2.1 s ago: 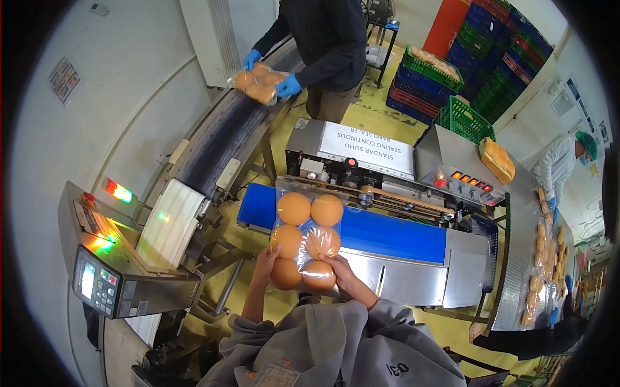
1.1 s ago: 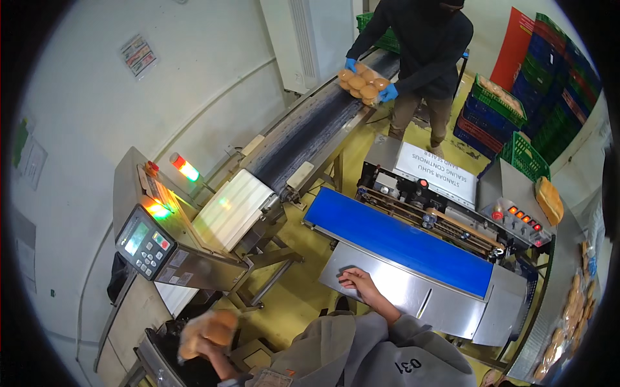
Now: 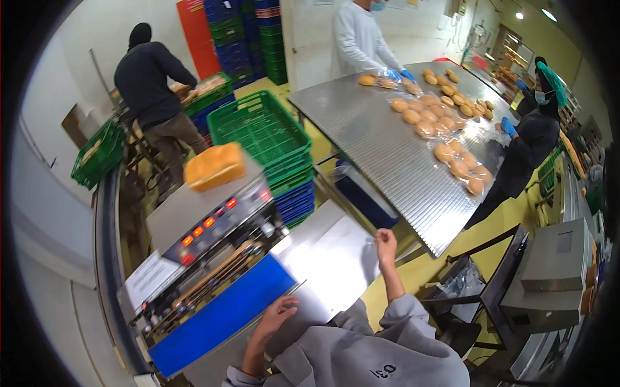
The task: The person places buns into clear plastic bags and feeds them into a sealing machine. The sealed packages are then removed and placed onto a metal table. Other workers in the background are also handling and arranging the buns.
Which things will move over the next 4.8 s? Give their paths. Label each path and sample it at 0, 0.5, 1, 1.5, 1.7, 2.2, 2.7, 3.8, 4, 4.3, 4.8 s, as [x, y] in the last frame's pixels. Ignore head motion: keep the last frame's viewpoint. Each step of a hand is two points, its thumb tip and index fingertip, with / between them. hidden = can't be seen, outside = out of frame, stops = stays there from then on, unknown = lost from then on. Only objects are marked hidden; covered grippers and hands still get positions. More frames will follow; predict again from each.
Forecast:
clear bag of six buns: [461, 166] [460, 160] [443, 196] [398, 213] [361, 237] [331, 265] [330, 264] [310, 266] [303, 272] [286, 286] [258, 312]
left hand: [292, 307]/[294, 299] [314, 269]/[316, 269] [379, 222]/[374, 227] [351, 206]/[358, 207] [304, 224]/[312, 223] [275, 247]/[279, 247] [277, 247]/[279, 247] [255, 259]/[257, 259] [249, 268]/[250, 267] [236, 279]/[238, 278] [248, 327]/[250, 324]
right hand: [377, 237]/[378, 231] [448, 171]/[457, 163] [425, 221]/[436, 204] [372, 184]/[370, 184] [341, 202]/[340, 203] [322, 216]/[323, 216] [317, 205]/[316, 210] [299, 207]/[298, 210] [289, 214]/[288, 217] [279, 223]/[279, 226] [284, 304]/[286, 299]

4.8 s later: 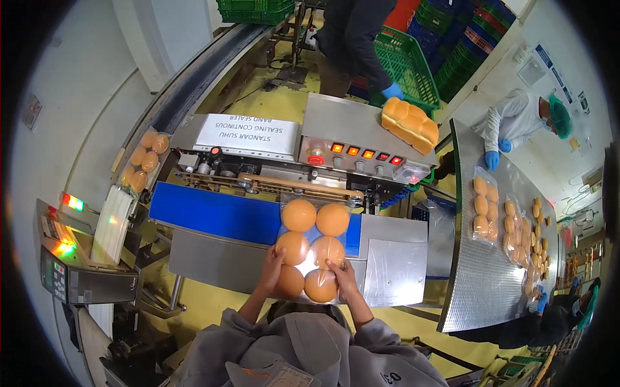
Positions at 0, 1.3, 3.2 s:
clear bag of six buns: [311, 250] [217, 233] [94, 312]
left hand: [282, 250]/[283, 248] [199, 237]/[205, 239] [136, 293]/[141, 291]
right hand: [330, 262]/[332, 258] [238, 252]/[239, 250] [216, 261]/[216, 260]

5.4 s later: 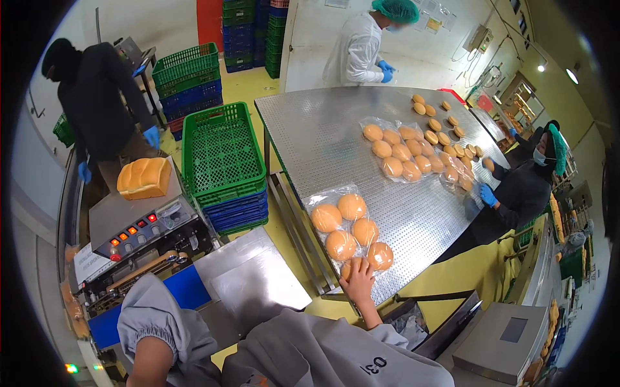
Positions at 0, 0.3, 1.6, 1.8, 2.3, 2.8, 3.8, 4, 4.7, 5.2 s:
clear bag of six buns: [351, 235] [354, 248] [238, 295] [232, 297] [242, 296] [233, 294] [215, 289] [205, 294] [153, 321] [128, 333]
right hand: [343, 280]/[355, 260] [348, 296]/[359, 275] [223, 260]/[229, 256] [215, 259]/[213, 254] [256, 235]/[257, 233] [247, 228]/[245, 232] [235, 227]/[234, 230] [224, 231]/[222, 235] [208, 308]/[214, 298] [178, 331]/[178, 324]

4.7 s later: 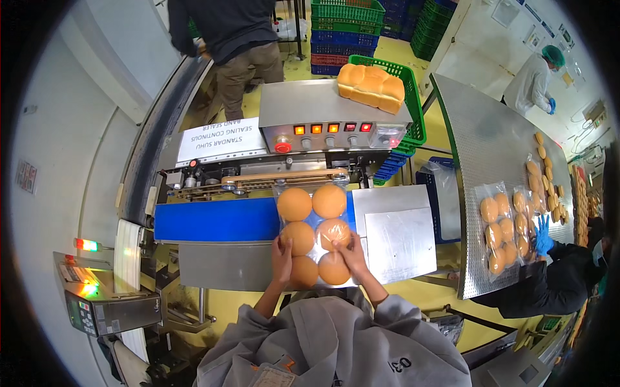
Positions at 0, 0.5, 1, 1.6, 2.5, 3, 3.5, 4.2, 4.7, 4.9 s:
clear bag of six buns: [315, 236] [275, 238] [242, 241] [209, 241] [179, 308] [136, 367] [123, 266] [159, 122] stops
clear bag of six buns: [497, 232] [497, 232] [497, 232] [497, 232] [497, 232] [497, 232] [497, 232] [491, 238] [454, 232] [411, 241]
left hand: [288, 238]/[282, 234] [250, 249]/[256, 251] [221, 251]/[227, 254] [191, 252]/[197, 253] [177, 324]/[181, 321] [137, 356]/[139, 352] [243, 291]/[247, 292] [444, 229]/[441, 233] [431, 201]/[429, 203] [382, 195]/[378, 194]
right hand: [338, 240]/[345, 232] [294, 253]/[294, 246] [259, 254]/[262, 251] [226, 253]/[230, 250] [189, 298]/[193, 295] [194, 287]/[199, 290] [291, 247]/[288, 249] [471, 239]/[481, 237] [453, 194]/[452, 194] [425, 197]/[424, 196]

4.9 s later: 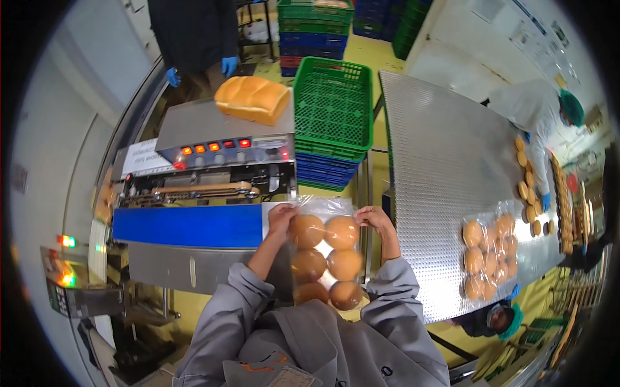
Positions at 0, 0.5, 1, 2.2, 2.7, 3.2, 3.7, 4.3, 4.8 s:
clear bag of six buns: [325, 261] [307, 259] [301, 253] [308, 247] [277, 244] [238, 245] [201, 246] [169, 245] [148, 245]
left hand: [299, 209]/[296, 208] [277, 207]/[279, 208] [273, 199]/[276, 199] [268, 201]/[270, 202] [238, 202]/[240, 202] [208, 212]/[207, 209] [193, 253]/[197, 253] [162, 253]/[170, 257] [146, 251]/[152, 255]
right hand: [357, 212]/[356, 211] [343, 192]/[342, 195] [343, 189]/[337, 192] [344, 189]/[341, 191] [310, 182]/[307, 185] [285, 201]/[287, 205] [228, 259]/[235, 253] [192, 259]/[196, 254] [172, 255]/[176, 252]

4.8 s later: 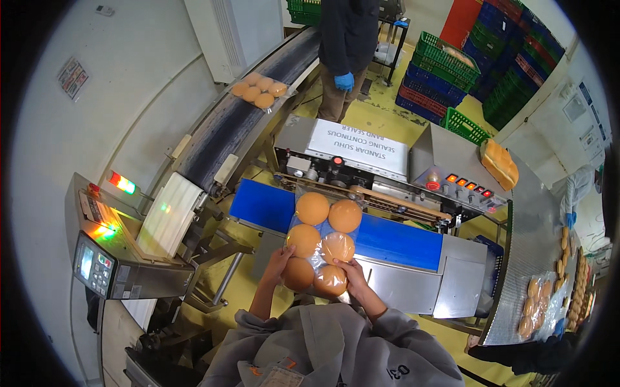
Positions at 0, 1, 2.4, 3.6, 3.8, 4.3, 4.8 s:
clear bag of six buns: [322, 244] [249, 256] hidden hidden hidden hidden hidden
clear bag of six buns: [531, 308] [531, 308] [531, 308] [499, 317] [498, 316] [498, 312] [467, 290]
left hand: [293, 246]/[296, 252] [234, 272]/[238, 268] [388, 287]/[386, 291] [494, 289]/[489, 290] [489, 284]/[485, 285] [490, 286]/[486, 289] [470, 240]/[467, 246]
right hand: [337, 260]/[338, 256] [265, 269]/[268, 265] [461, 283]/[462, 281] [490, 319]/[504, 314] [489, 320]/[504, 313] [509, 300]/[517, 298] [487, 259]/[487, 258]

